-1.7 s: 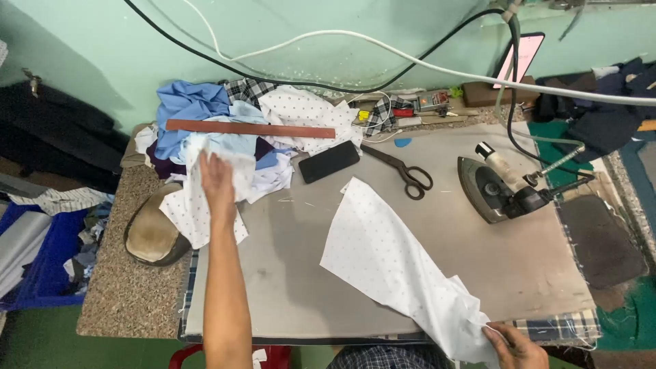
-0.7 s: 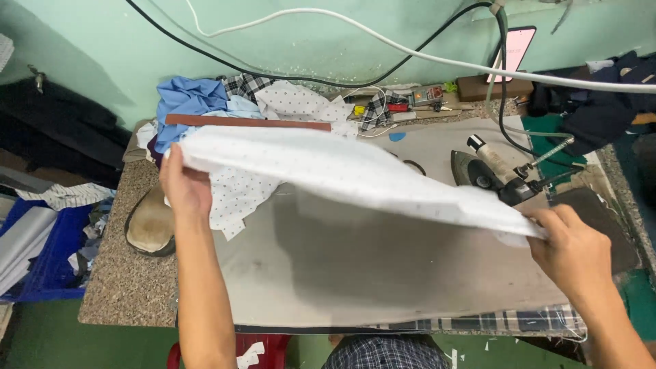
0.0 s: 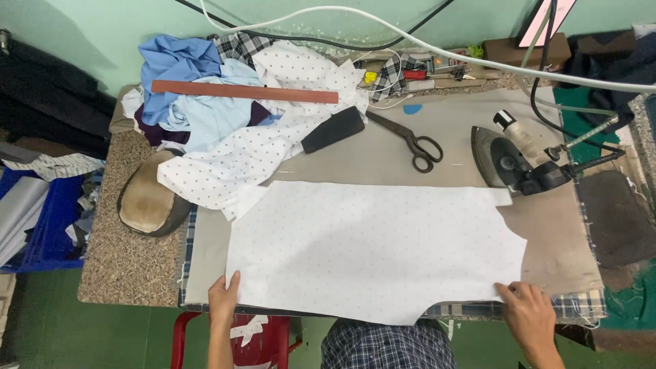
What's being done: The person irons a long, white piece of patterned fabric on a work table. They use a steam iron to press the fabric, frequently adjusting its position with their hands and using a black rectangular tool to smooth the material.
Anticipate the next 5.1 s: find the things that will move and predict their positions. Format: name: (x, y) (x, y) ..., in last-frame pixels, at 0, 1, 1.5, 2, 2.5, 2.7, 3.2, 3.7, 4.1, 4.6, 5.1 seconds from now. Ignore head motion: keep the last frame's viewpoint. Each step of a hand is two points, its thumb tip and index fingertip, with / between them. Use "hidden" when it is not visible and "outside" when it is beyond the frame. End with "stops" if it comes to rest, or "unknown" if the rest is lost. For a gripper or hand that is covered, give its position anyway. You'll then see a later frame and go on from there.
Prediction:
long white patterned shirt panel: (371, 249) (376, 253) (380, 261) (388, 279) (390, 277) (385, 268) (376, 257) stops
steam iron: (512, 159) (512, 159) (512, 159) (512, 159) (513, 159) (517, 161) (494, 181) (322, 251) (258, 237) (317, 250) (438, 253)
left hand: (237, 272)/(234, 274) (294, 254)/(276, 234) (296, 269)/(278, 249) (302, 307)/(283, 284) (257, 271)/(228, 264) (312, 288)/(284, 275) (324, 283)/(306, 263) (249, 278)/(224, 273) (244, 281)/(214, 278) (260, 271)/(232, 263) (291, 249)/(267, 231)
right hand: (513, 299)/(499, 284) (454, 270)/(473, 244) (458, 282)/(470, 255) (473, 308)/(487, 279) (529, 187)/(545, 155) (523, 156)/(536, 146) (474, 168)/(502, 170) (267, 268)/(290, 246) (197, 252)/(220, 232) (266, 248)/(288, 242) (423, 230)/(443, 242)

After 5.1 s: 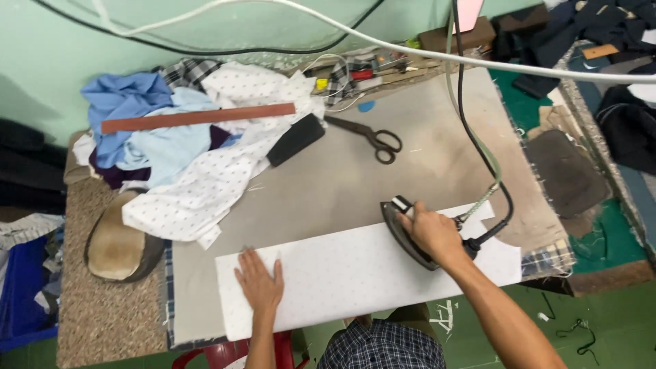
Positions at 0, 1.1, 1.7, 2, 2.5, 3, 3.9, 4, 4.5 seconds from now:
long white patterned shirt panel: (364, 272) (364, 272) (375, 264) (368, 264) (361, 272) (370, 268) (369, 277) stops
steam iron: (418, 234) (486, 147) stops
left hand: (277, 260)/(249, 248) (285, 292)/(257, 285) (262, 320)/(236, 309) (264, 320)/(239, 306) (256, 324)/(230, 310) (264, 262)/(255, 245) (288, 315)/(276, 299) (299, 315)/(286, 294) (282, 310)/(267, 290)
right hand: (397, 212)/(418, 220) (517, 156)/(521, 129) (443, 294)/(447, 261) (427, 300)/(429, 264) (429, 309)/(431, 270) (392, 274)/(393, 246) (355, 283)/(351, 263) stops

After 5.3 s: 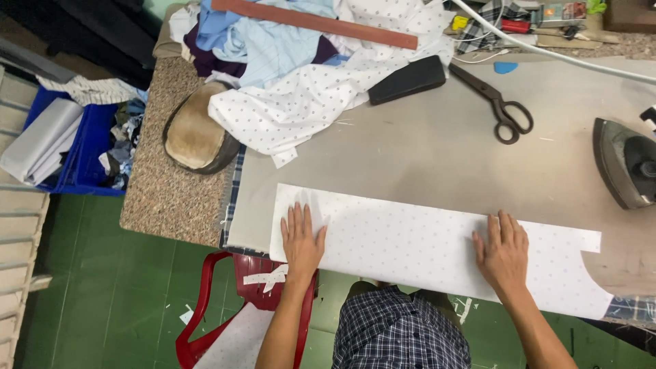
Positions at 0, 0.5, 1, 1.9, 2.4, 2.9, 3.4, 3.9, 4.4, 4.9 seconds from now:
long white patterned shirt panel: (430, 246) (411, 246) (411, 246) (411, 246) (411, 246) (424, 246) (426, 244) (451, 249) (436, 246) (425, 245)
steam iron: (628, 162) (635, 169) (593, 182) (559, 162) (572, 171) (588, 177) (605, 155) (619, 155) (638, 153) (638, 153)
left hand: (325, 226)/(306, 206) (336, 246)/(310, 223) (530, 288)/(522, 251) outside/(616, 241) outside/(623, 243) (631, 256)/(604, 219) (630, 256)/(584, 234) outside (587, 271)/(580, 262) (566, 234)/(566, 218)
right hand: (476, 235)/(492, 216) outside (648, 175)/outside (610, 168)/(616, 151) (609, 167)/(629, 155) (617, 160)/(645, 154) (622, 153)/(650, 135) (627, 152)/(655, 135) (618, 233)/(620, 231) (601, 238)/(596, 233)

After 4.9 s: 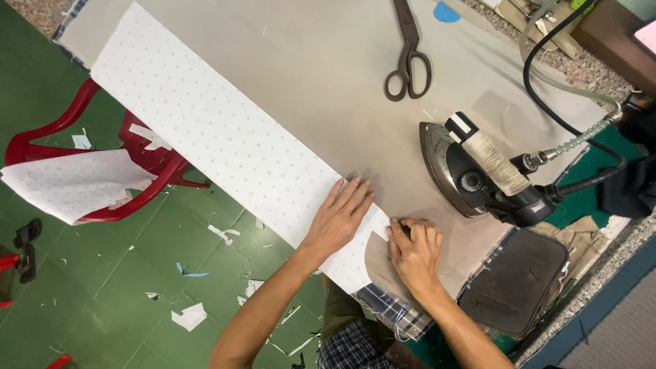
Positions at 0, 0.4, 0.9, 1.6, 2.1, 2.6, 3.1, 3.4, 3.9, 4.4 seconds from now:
left hand: (365, 209)/(373, 193) (368, 228)/(368, 209) (376, 252)/(376, 215) (375, 255)/(378, 220) (375, 254)/(377, 220) (376, 253)/(378, 220) (379, 252)/(381, 217) (378, 250)/(382, 217) (349, 310)/(348, 309) (379, 253)/(381, 214)
right hand: (392, 230)/(392, 223) (393, 234)/(390, 230) (385, 250)/(385, 235) (378, 255)/(385, 229) (379, 256)/(381, 232) (380, 253)/(383, 230) (380, 251)/(385, 228) stops

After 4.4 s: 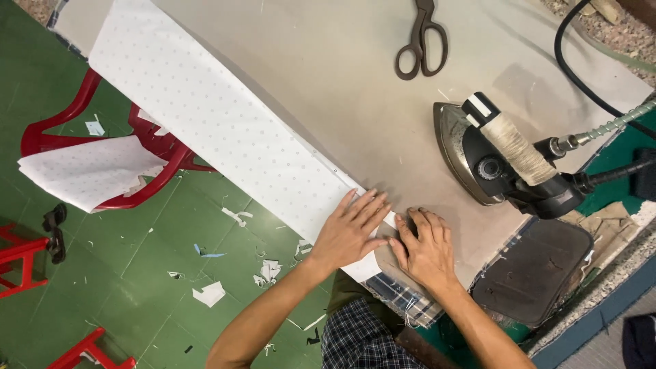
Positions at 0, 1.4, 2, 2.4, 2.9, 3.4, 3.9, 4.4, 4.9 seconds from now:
steam iron: (499, 157) (475, 261) (457, 256) (455, 253) (455, 253) (455, 254) (448, 246) (429, 234) (422, 227)
left hand: (389, 244)/(391, 203) (390, 251)/(390, 210) (389, 249)/(390, 209) (389, 249)/(391, 209) (339, 200)/(339, 166) (340, 199)/(340, 165) (342, 196)/(341, 163) stops
right hand: (390, 239)/(398, 216) (458, 281)/(478, 242) (433, 275)/(451, 238) (426, 269)/(454, 239) (429, 266)/(458, 245) (429, 266)/(458, 245) (421, 258)/(449, 235) (403, 243)/(432, 222) (394, 234)/(424, 215)

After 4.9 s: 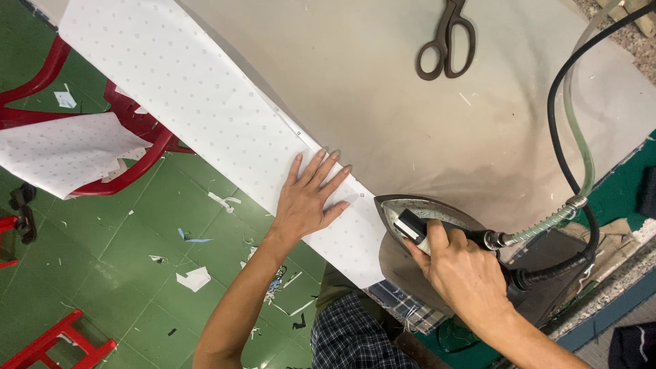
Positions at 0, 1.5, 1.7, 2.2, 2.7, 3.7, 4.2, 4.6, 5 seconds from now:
long white patterned shirt panel: (228, 129) (218, 123) (219, 124) (218, 123) (220, 124) (209, 121) (211, 121) (215, 120) (223, 124)
steam iron: (435, 240) (407, 216) (398, 207) (393, 204) (397, 207) (358, 171) (348, 169) (357, 171) (357, 172)
left hand: (350, 199)/(351, 167) (321, 175)/(322, 144) (320, 175)/(321, 142) (280, 143)/(284, 113) (280, 140)/(282, 111) (279, 139)/(279, 109) (274, 138)/(272, 103) (220, 97)/(195, 59) (136, 38)/(101, 16)
right hand: (406, 248)/(440, 230) (383, 222)/(412, 206) (373, 213)/(403, 198) (375, 220)/(397, 186) (430, 266)/(424, 215) (333, 177)/(367, 170) (373, 224)/(359, 188) (336, 183)/(358, 145) (335, 181)/(355, 148)

